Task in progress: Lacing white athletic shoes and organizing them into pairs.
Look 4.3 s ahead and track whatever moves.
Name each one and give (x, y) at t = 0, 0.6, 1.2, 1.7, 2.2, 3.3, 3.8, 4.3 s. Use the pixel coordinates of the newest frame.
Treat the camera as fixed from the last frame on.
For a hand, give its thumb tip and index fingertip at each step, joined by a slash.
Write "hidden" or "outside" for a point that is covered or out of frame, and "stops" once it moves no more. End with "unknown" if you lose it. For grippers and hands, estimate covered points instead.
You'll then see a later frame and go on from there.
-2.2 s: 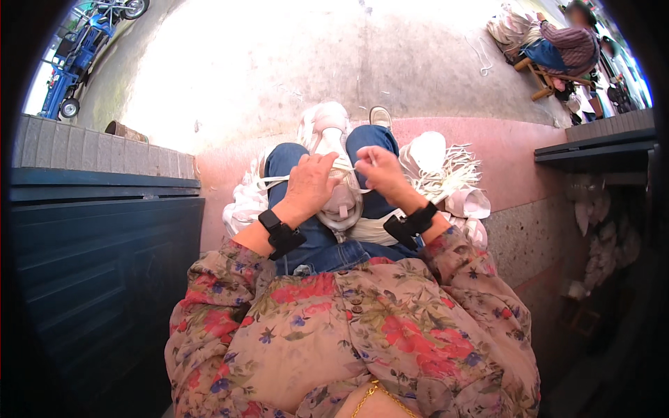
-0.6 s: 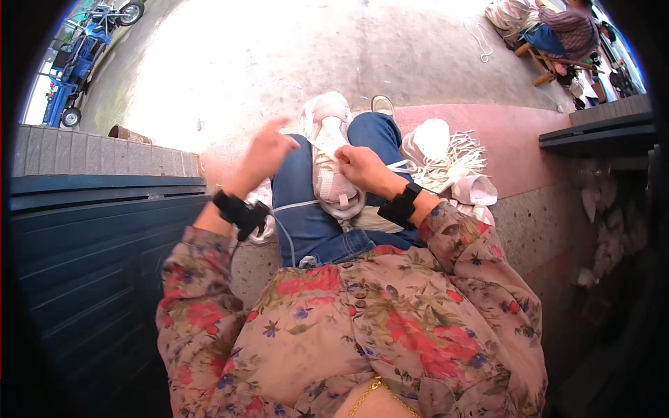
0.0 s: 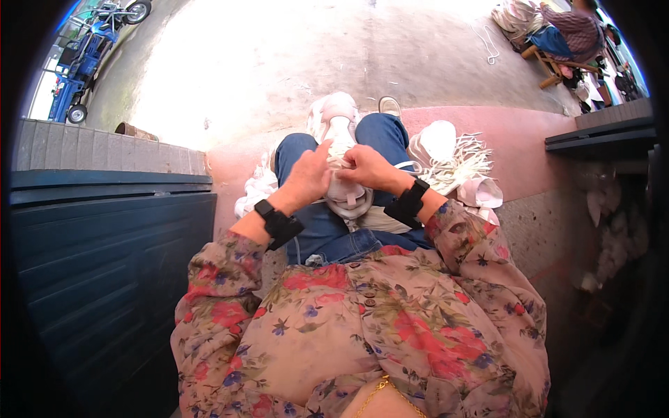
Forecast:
white shoelace: (339, 161) (344, 164) (350, 157) (343, 153) (351, 162) (339, 161) (329, 173) (343, 171)
left hand: (320, 169)/(324, 143) (224, 187)/(228, 183) (335, 166)/(349, 147) (335, 167)/(337, 156) (325, 165)/(316, 166) (330, 170)/(324, 174) (314, 174)/(309, 187) (287, 197)/(291, 189)
right hand: (339, 171)/(345, 167) (506, 127)/(506, 128) (364, 160)/(359, 153) (354, 159)/(356, 156) (408, 135)/(420, 137) (358, 164)/(350, 155) (355, 166)/(344, 159) (405, 146)/(400, 142)

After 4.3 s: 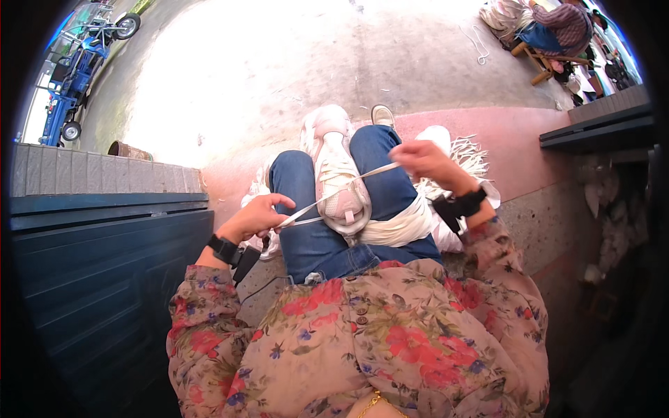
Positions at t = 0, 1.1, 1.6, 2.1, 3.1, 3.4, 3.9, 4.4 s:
white shoelace: (341, 188) (340, 183) (335, 182) (337, 182) (337, 175) (353, 185) (350, 176) (317, 185)
left hand: (286, 216)/(289, 207) (310, 191)/(308, 190) (312, 193)/(312, 193) (321, 193)/(315, 191) (311, 184)/(318, 177) (310, 186)/(310, 182) (314, 188)/(312, 189) (290, 184)/(290, 176)
right hand: (402, 160)/(397, 155) (373, 184)/(375, 187) (367, 186)/(366, 186) (364, 190)/(369, 190) (366, 176)/(360, 172) (489, 78)/(478, 78) (331, 195)/(331, 196) (335, 193)/(341, 199)

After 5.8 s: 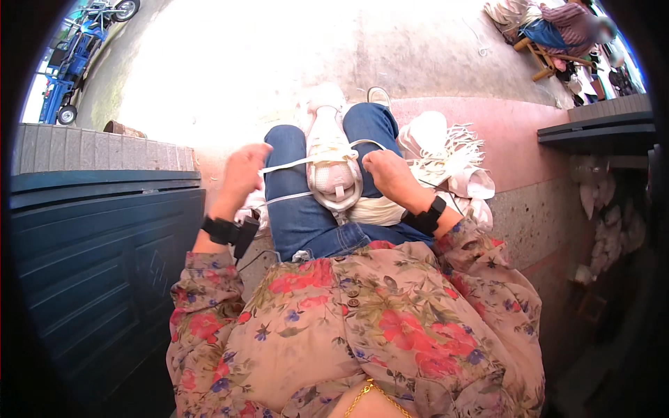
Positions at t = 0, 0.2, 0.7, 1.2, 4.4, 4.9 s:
stack of laced white and pink shoe uppers: (332, 160) (332, 162) (332, 163) (331, 162) (332, 144) (341, 142)
white shoelace: (326, 158) (329, 157) (328, 157) (323, 159) (315, 170) (315, 170)
stack of unlaced white and pink shoe uppers: (253, 207) (253, 207) (253, 207) (253, 207) (253, 207) (255, 183)
left hand: (257, 144)/(265, 149) (297, 176)/(301, 175) (298, 179)/(299, 178) (301, 175)/(302, 176) (135, 225)/(134, 209) (273, 156)/(270, 163)
right hand: (369, 165)/(368, 166) (366, 163)/(360, 162) (366, 161)/(365, 160) (364, 171)/(364, 171) (321, 132)/(334, 114) (340, 147)/(351, 124)

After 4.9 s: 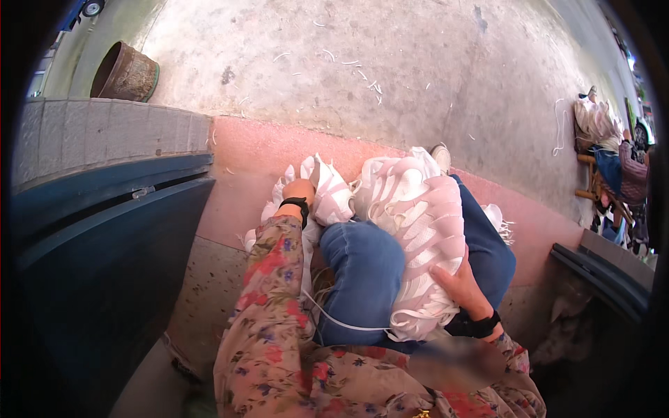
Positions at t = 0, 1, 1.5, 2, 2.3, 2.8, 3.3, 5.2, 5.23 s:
stack of laced white and pink shoe uppers: (429, 251) (536, 357) (409, 279) stops
stack of unlaced white and pink shoe uppers: (330, 193) (323, 279) outside (333, 296) (325, 294) (345, 293) (351, 293) (465, 304) (465, 299)
stack of unlaced white and pink shoe uppers: (284, 209) (92, 319) outside (263, 349) (247, 288) (275, 270) (270, 299) outside outside
left hand: (318, 185)/(309, 188) (31, 165)/(46, 161) (132, 273)/(107, 248) (325, 269)/(305, 261) (230, 271)/(230, 273) (331, 240)/(322, 223) (249, 228)/(254, 230) (393, 261)/(372, 254) (393, 259)/(372, 254)
right hand: (433, 270)/(450, 238) (611, 291)/(629, 245) (433, 203)/(450, 154) (335, 226)/(332, 232) (381, 218)/(372, 202) (390, 253)/(382, 218) (414, 238)/(395, 225) (490, 276)/(482, 248) (489, 270)/(484, 242)

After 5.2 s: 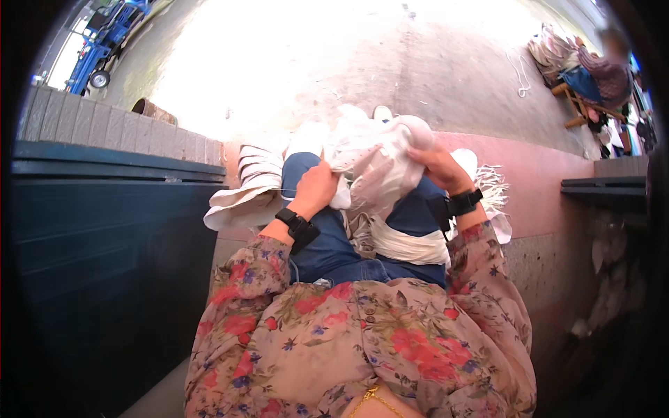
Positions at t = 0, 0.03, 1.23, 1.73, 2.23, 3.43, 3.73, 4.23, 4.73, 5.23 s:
stack of unlaced white and pink shoe uppers: (376, 162) (376, 160) (368, 158) (358, 150) (324, 144) (368, 163) (361, 154) (360, 161) (362, 147) (362, 147)
stack of unlaced white and pink shoe uppers: (251, 188) (251, 188) (251, 188) (251, 188) (251, 188) (251, 188) (251, 188) (251, 188) (277, 185) (247, 170)
left hand: (338, 172)/(325, 174) (338, 172)/(326, 176) (338, 182)/(332, 185) (310, 156)/(300, 163) (291, 103)/(287, 99) (345, 186)/(338, 186) (344, 184)/(336, 171) (346, 202)/(342, 190) (303, 241)/(299, 234) (249, 193)/(250, 193)
right hand: (410, 150)/(399, 136) (409, 148)/(402, 134) (375, 185)/(387, 167) (369, 164)/(369, 143) (338, 170)/(332, 165) (394, 160)/(388, 152) (373, 186)/(388, 166) (388, 177)/(391, 169) (315, 212)/(309, 207) (271, 209)/(269, 179)

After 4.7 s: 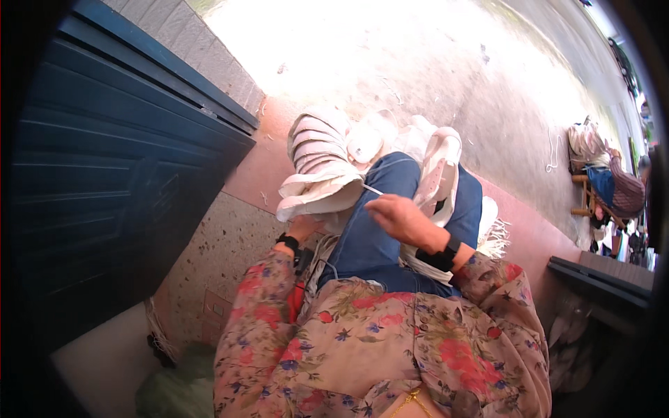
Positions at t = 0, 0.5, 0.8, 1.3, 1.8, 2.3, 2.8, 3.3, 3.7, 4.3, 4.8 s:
stack of unlaced white and pink shoe uppers: (320, 167) (319, 141) (332, 141) (316, 156) (332, 154) (349, 122) (360, 126) (335, 156) (346, 151) (342, 169) (342, 166)
left hand: (317, 231)/(313, 222) (289, 166)/(287, 165) (300, 157)/(295, 158) (274, 160)/(279, 159) (295, 146)/(297, 152) (291, 144)/(286, 151) (305, 141)/(307, 143) (299, 200)/(299, 192) (325, 205)/(307, 179) (279, 163)/(282, 168) (281, 200)/(271, 185)
right hand: (375, 214)/(370, 206) (318, 193)/(328, 160) (318, 162)/(339, 148) (364, 140)/(361, 143) (340, 219)/(333, 186) (366, 141)/(369, 131) (394, 131)/(394, 125) (335, 166)/(346, 157) (367, 130)/(357, 127) (337, 178)/(351, 165) (305, 212)/(319, 185)

